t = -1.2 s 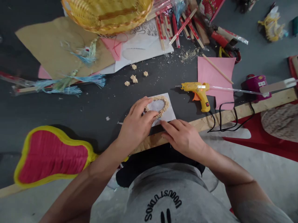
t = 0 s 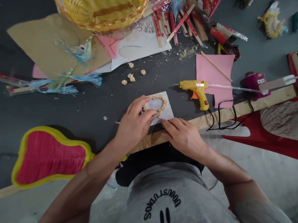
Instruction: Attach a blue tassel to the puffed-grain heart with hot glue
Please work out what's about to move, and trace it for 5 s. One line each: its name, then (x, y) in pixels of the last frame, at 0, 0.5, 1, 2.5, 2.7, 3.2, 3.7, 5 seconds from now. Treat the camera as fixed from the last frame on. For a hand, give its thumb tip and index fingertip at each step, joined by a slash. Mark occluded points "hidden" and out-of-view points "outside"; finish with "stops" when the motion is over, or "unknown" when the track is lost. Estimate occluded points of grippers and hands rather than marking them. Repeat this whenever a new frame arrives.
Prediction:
blue tassel: hidden hidden (163, 125) (177, 130) (170, 124) (168, 139) (170, 142) (157, 141)
right hand: (163, 132)/(161, 121) (167, 128)/(161, 121) (169, 125)/(164, 121) (169, 128)/(176, 126) (170, 125)/(175, 127) (164, 130)/(173, 133) (167, 133)/(159, 132) (165, 129)/(159, 124)

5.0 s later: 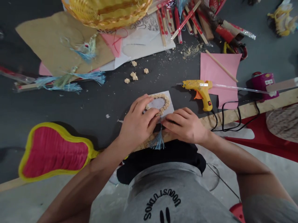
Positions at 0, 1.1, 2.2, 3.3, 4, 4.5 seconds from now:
blue tassel: (158, 141) (158, 139) (159, 139) (159, 139) (159, 139) (162, 133)
left hand: (157, 116)/(157, 113) (153, 115)/(157, 114) (151, 113)/(158, 112) (156, 116)/(156, 90) (157, 114)/(157, 88) (157, 113)/(148, 76)
right hand: (167, 128)/(161, 123) (165, 124)/(163, 120) (165, 112)/(162, 115) (182, 110)/(176, 108) (174, 114)/(170, 109) (172, 110)/(174, 89)

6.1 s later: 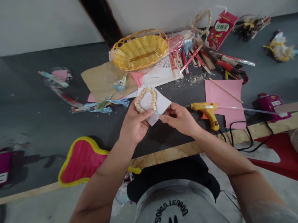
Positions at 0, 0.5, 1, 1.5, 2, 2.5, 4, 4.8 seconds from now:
blue tassel: (159, 116) (161, 113) (164, 110) (160, 113) (162, 115) hidden (162, 117) hidden
left hand: (155, 109)/(145, 95) (156, 108)/(143, 96) (153, 106)/(141, 95) (158, 110)/(140, 96) (160, 110)/(145, 97) (160, 111)/(147, 98) (159, 112)/(148, 99) (161, 113)/(150, 98)
right hand: (157, 118)/(162, 113) (162, 113)/(169, 117) (167, 108)/(174, 113) (161, 113)/(161, 112) (163, 114)/(166, 115) (159, 116)/(164, 118) (161, 116)/(164, 114) (163, 116)/(165, 117)

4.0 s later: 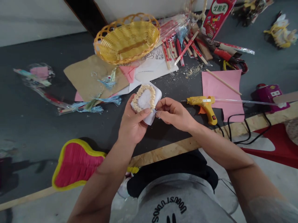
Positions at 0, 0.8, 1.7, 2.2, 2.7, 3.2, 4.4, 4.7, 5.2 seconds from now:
puffed-grain heart on white paper square: (146, 101) (145, 101) (146, 102) (148, 101) (149, 101) (144, 106) (147, 119) stops
blue tassel: (156, 114) hidden hidden (160, 120) (160, 127) (149, 134) (152, 125) (152, 125) (147, 130)
left hand: (153, 109)/(140, 95) (154, 110)/(142, 95) (154, 110)/(145, 91) (150, 107)/(146, 92) (156, 113)/(143, 91) (150, 116)/(135, 100) (153, 126)/(134, 100) (151, 128)/(140, 107) (149, 134)/(139, 115)
right hand: (155, 113)/(159, 110) (157, 113)/(160, 115) (157, 112)/(159, 114) (157, 111)/(160, 114) (155, 113)/(159, 116) (148, 121)/(153, 120) (156, 123)/(153, 119) (157, 122)/(154, 120) (155, 124)/(152, 121)

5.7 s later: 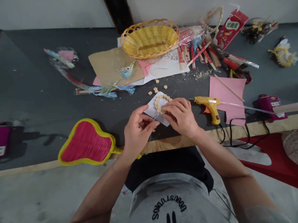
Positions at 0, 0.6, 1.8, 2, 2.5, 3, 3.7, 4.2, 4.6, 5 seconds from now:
puffed-grain heart on white paper square: (159, 107) (160, 107) (159, 110) (160, 110) (161, 109) (169, 103) (167, 103) stops
blue tassel: (154, 118) (153, 116) (149, 125) (148, 126) (151, 127) (159, 120) stops
yellow hot glue gun: (209, 105) (209, 105) (209, 105) (209, 105) (209, 105) (209, 105) (209, 105) (207, 104) (231, 99) (200, 111)
left hand: (159, 121)/(149, 107) (155, 119)/(155, 111) (156, 109)/(150, 98) (162, 111)/(155, 97) (167, 115)/(161, 98) (170, 110)/(159, 95) (168, 110)/(158, 96) (166, 110)/(155, 92) (167, 111)/(151, 90) (166, 109)/(156, 93)
right hand: (163, 113)/(161, 111) (163, 114)/(161, 111) (165, 114)/(162, 112) (166, 113)/(163, 111) (167, 114)/(164, 111) (205, 107)/(205, 111) (219, 114)/(225, 108) (208, 110)/(214, 115) (223, 109)/(219, 107) (199, 127)/(193, 123)

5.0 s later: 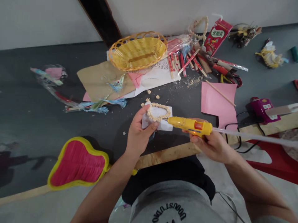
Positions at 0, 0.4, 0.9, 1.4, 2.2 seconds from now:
yellow hot glue gun: (192, 126) (177, 143) (193, 128) stops
right hand: (193, 139)/(187, 135) (183, 147)/(179, 133) (196, 136)/(190, 138) (194, 137)/(188, 139) (191, 137)/(190, 141)

